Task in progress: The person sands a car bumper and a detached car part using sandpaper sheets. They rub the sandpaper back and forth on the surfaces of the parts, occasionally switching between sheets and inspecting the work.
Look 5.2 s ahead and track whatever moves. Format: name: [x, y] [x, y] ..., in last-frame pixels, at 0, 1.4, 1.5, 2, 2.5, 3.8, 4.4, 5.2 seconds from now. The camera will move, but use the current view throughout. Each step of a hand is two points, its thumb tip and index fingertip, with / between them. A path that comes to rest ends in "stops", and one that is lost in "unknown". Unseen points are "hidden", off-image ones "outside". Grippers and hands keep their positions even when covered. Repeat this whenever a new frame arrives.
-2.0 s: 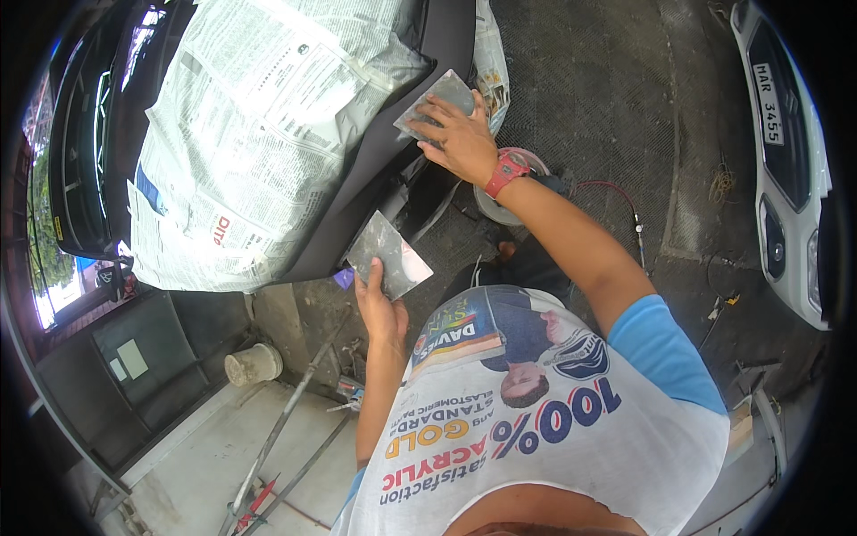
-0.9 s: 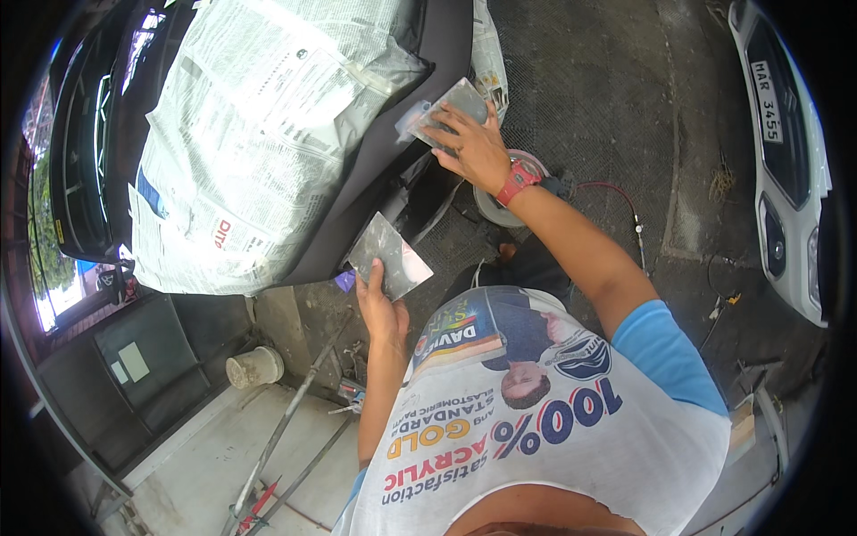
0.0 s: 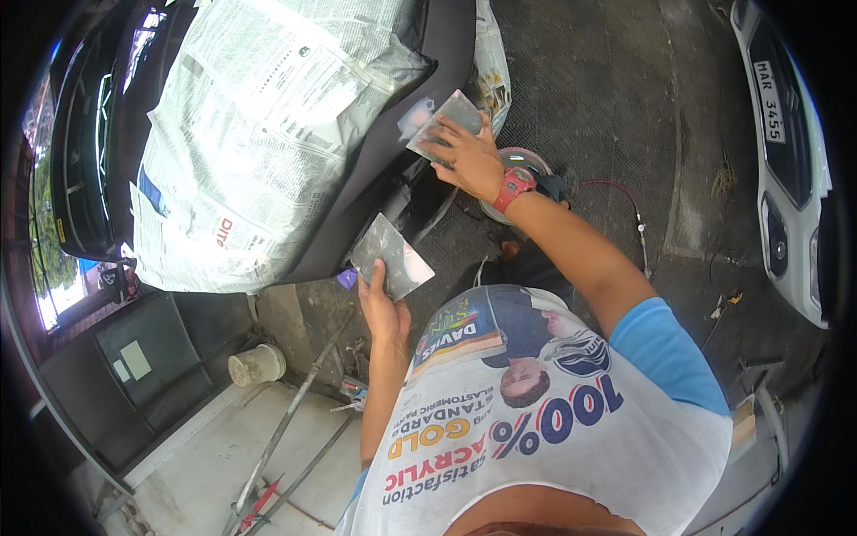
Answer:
rectangular metal putty spreader: [447, 126] [458, 132] [470, 142] [454, 203] [422, 212] [449, 109] [448, 107] [441, 105]
metal spreader with pink putty: [392, 256] [391, 249] [388, 245] [362, 238] [347, 241] [392, 263] [393, 259] [397, 257]
left hand: [378, 261]/[372, 250] [377, 253]/[371, 240] [376, 249]/[370, 236] [347, 245]/[339, 229] [346, 249]/[323, 237] [379, 268]/[369, 254] [381, 262]/[373, 249] [385, 260]/[378, 247]
right hand: [438, 163]/[423, 144] [448, 164]/[437, 142] [459, 167]/[450, 144] [458, 244]/[435, 225] [420, 265]/[398, 236] [433, 144]/[417, 121] stops

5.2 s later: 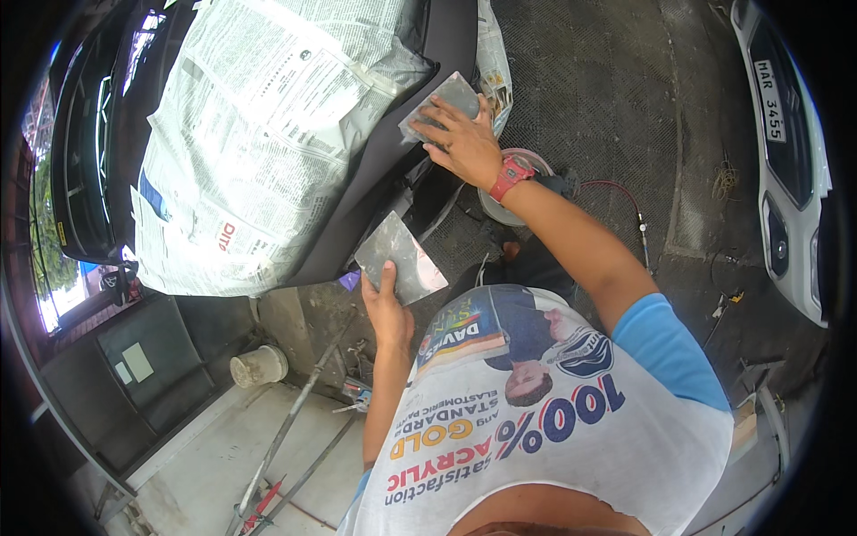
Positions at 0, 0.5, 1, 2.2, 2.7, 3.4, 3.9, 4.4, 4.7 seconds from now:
rectangular metal putty spreader: [443, 107] [455, 106] [460, 121] [451, 126] [444, 112] [448, 122] [463, 110] [478, 191] [439, 247]
metal spreader with pink putty: [400, 260] [403, 259] [401, 260] [403, 261] [405, 263] [405, 263] [406, 260] [389, 255] [384, 226]
left hand: [389, 263]/[381, 250] [391, 261]/[383, 249] [390, 263]/[382, 250] [392, 264]/[383, 250] [392, 265]/[386, 252] [392, 264]/[387, 251] [395, 264]/[387, 250] [377, 258]/[367, 245] [379, 233]/[368, 220]
right hand: [432, 148]/[415, 125] [440, 145]/[423, 121] [447, 159]/[430, 137] [438, 163]/[421, 142] [432, 150]/[416, 128] [434, 158]/[419, 134] [448, 142]/[437, 118] [494, 178]/[471, 165] [461, 271]/[429, 243]

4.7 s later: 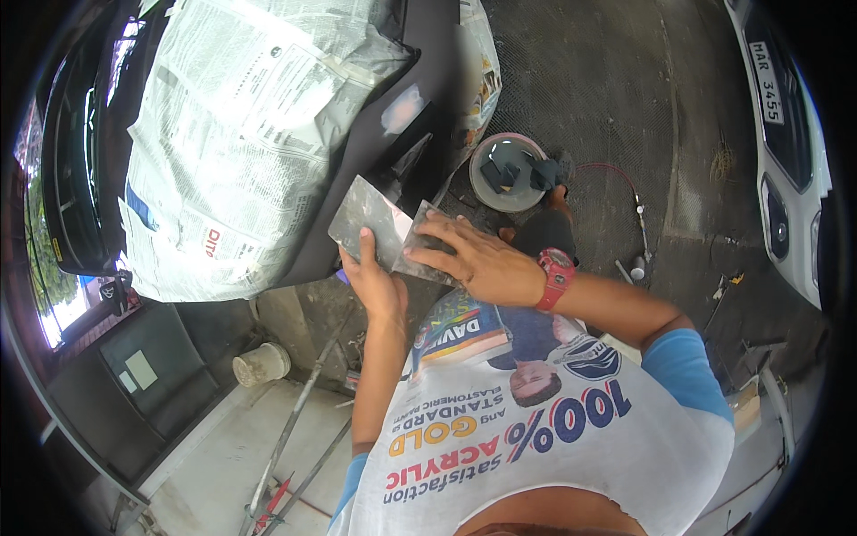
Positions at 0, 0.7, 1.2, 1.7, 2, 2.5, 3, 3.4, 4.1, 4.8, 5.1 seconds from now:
rectangular metal putty spreader: [427, 243] [441, 248] [490, 195] [527, 184] [490, 229] [434, 432] [365, 409] [310, 385] [271, 373] [245, 386] [226, 381]
metal spreader with pink putty: [371, 224] [379, 233] [434, 207] [493, 251] [460, 300] [407, 417] [366, 411] [322, 414] [286, 405] [260, 402] [242, 388]
left hand: [365, 231]/[354, 218] [377, 236]/[366, 227] [420, 211]/[409, 202] [470, 246]/[462, 228] [447, 310]/[435, 289] [407, 427]/[399, 415] [365, 422]/[361, 412] [321, 422]/[320, 415] [284, 409]/[291, 407] [255, 398]/[259, 397] [235, 381]/[243, 386]
right hand: [451, 266]/[416, 240] [467, 277]/[423, 275] [503, 205]/[468, 174] [527, 170]/[502, 157] [508, 241]/[464, 234] [462, 430]/[439, 450] [375, 408]/[354, 412] [300, 388]/[298, 379] [263, 373]/[262, 366] [241, 389]/[240, 381] [223, 381]/[221, 377]

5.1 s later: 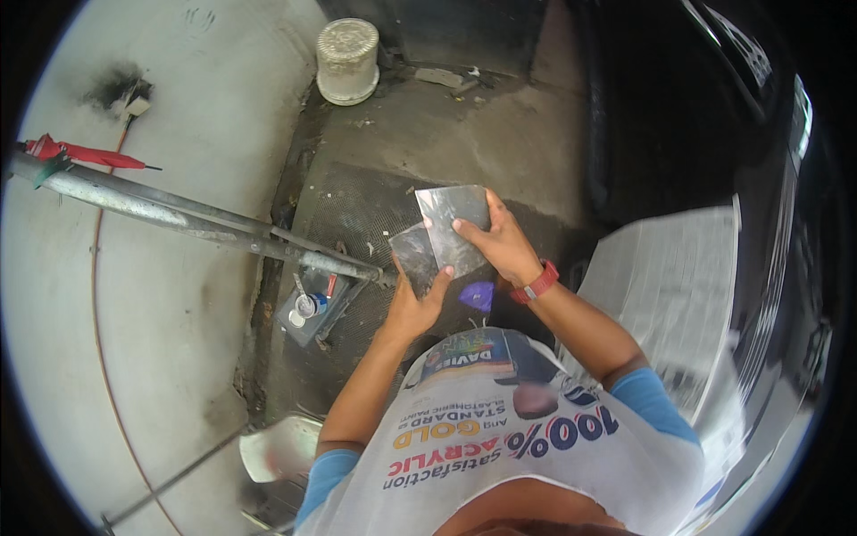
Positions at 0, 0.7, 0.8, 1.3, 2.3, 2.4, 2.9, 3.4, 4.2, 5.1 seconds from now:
rectangular metal putty spreader: [454, 228] [422, 93] [394, 62] [278, 94] [216, 107] [218, 103] [216, 79] [212, 105] [247, 80] hidden
metal spreader with pink putty: [416, 256] [395, 115] [370, 111] [266, 113] [223, 94] [227, 94] [214, 100] [208, 108] [222, 118] [222, 114]
left hand: [451, 272]/[413, 240] [400, 114]/[387, 113] [372, 107]/[369, 105] [276, 99]/[280, 105] [219, 90]/[220, 100] [223, 89]/[229, 98] [209, 101]/[212, 108] [214, 96]/[215, 104] [217, 115]/[223, 123] [212, 122]/[216, 123]
right hand: [457, 222]/[461, 199] [416, 81]/[405, 75] [391, 60]/[388, 55] [275, 88]/[276, 85] [213, 100]/[210, 110] [214, 99]/[210, 109] [210, 79]/[203, 91] [222, 89]/[215, 97] [240, 80]/[237, 76] [222, 108]/[217, 113]

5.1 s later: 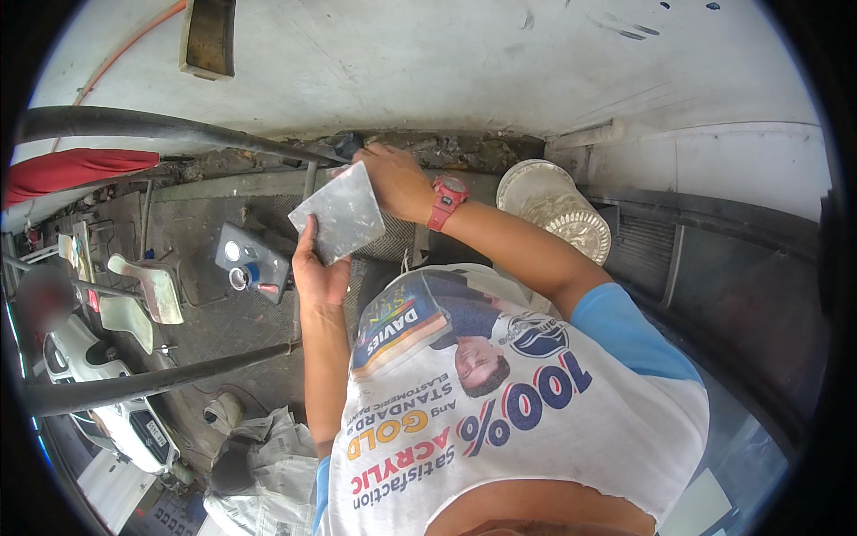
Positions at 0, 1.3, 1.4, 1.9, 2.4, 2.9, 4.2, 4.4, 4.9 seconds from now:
rectangular metal putty spreader: hidden [300, 191] [301, 196] [313, 194] [329, 150] hidden [368, 192] [347, 198] [357, 261]
metal spreader with pink putty: [337, 214] [301, 210] [303, 211] [279, 225] [299, 219] [308, 214] [320, 215] [319, 232] [330, 230]
left hand: [307, 220]/[320, 205] [292, 218]/[315, 197] [291, 218]/[316, 198] [305, 235]/[279, 218] [297, 239]/[285, 227] [302, 237]/[291, 225] [357, 220]/[345, 217] [359, 239]/[349, 240] [333, 248]/[338, 227]
right hand: [362, 186]/[351, 173] [318, 217]/[306, 192] [317, 218]/[303, 192] [319, 231]/[292, 200] [370, 180]/[352, 154] [517, 340]/[518, 339] [369, 179]/[376, 168] [349, 190]/[375, 156] [360, 232]/[347, 211]

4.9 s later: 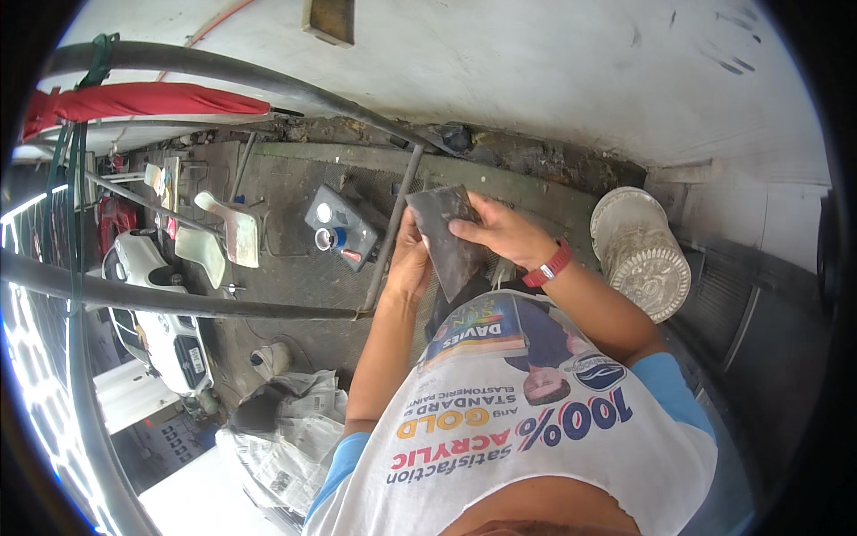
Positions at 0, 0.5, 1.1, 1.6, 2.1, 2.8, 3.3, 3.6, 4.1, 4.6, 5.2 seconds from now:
rectangular metal putty spreader: [447, 237] [501, 158] [465, 215] [484, 172] [528, 152] [372, 325] [324, 410] [319, 421] [263, 404] [251, 388] [212, 343]
metal spreader with pink putty: [428, 202] [439, 202] [465, 252] [408, 181] [420, 222] [335, 350] [327, 435] [321, 435] [269, 422] [250, 401] [212, 358]
left hand: [428, 220]/[436, 202] [451, 218]/[451, 210] [478, 246]/[475, 232] [420, 191]/[413, 192] [418, 227]/[423, 222] [348, 360]/[349, 349] [332, 437]/[334, 426] [321, 435]/[330, 424] [271, 423]/[272, 419] [246, 395]/[258, 392] [212, 363]/[215, 357]
right hand: [457, 210]/[448, 189] [498, 154]/[499, 139] [468, 202]/[471, 162] [496, 195]/[478, 170] [530, 146]/[527, 134] [367, 317]/[368, 305] [313, 409]/[310, 396] [305, 417]/[301, 405] [257, 403]/[262, 402] [241, 382]/[240, 374] [208, 340]/[213, 343]

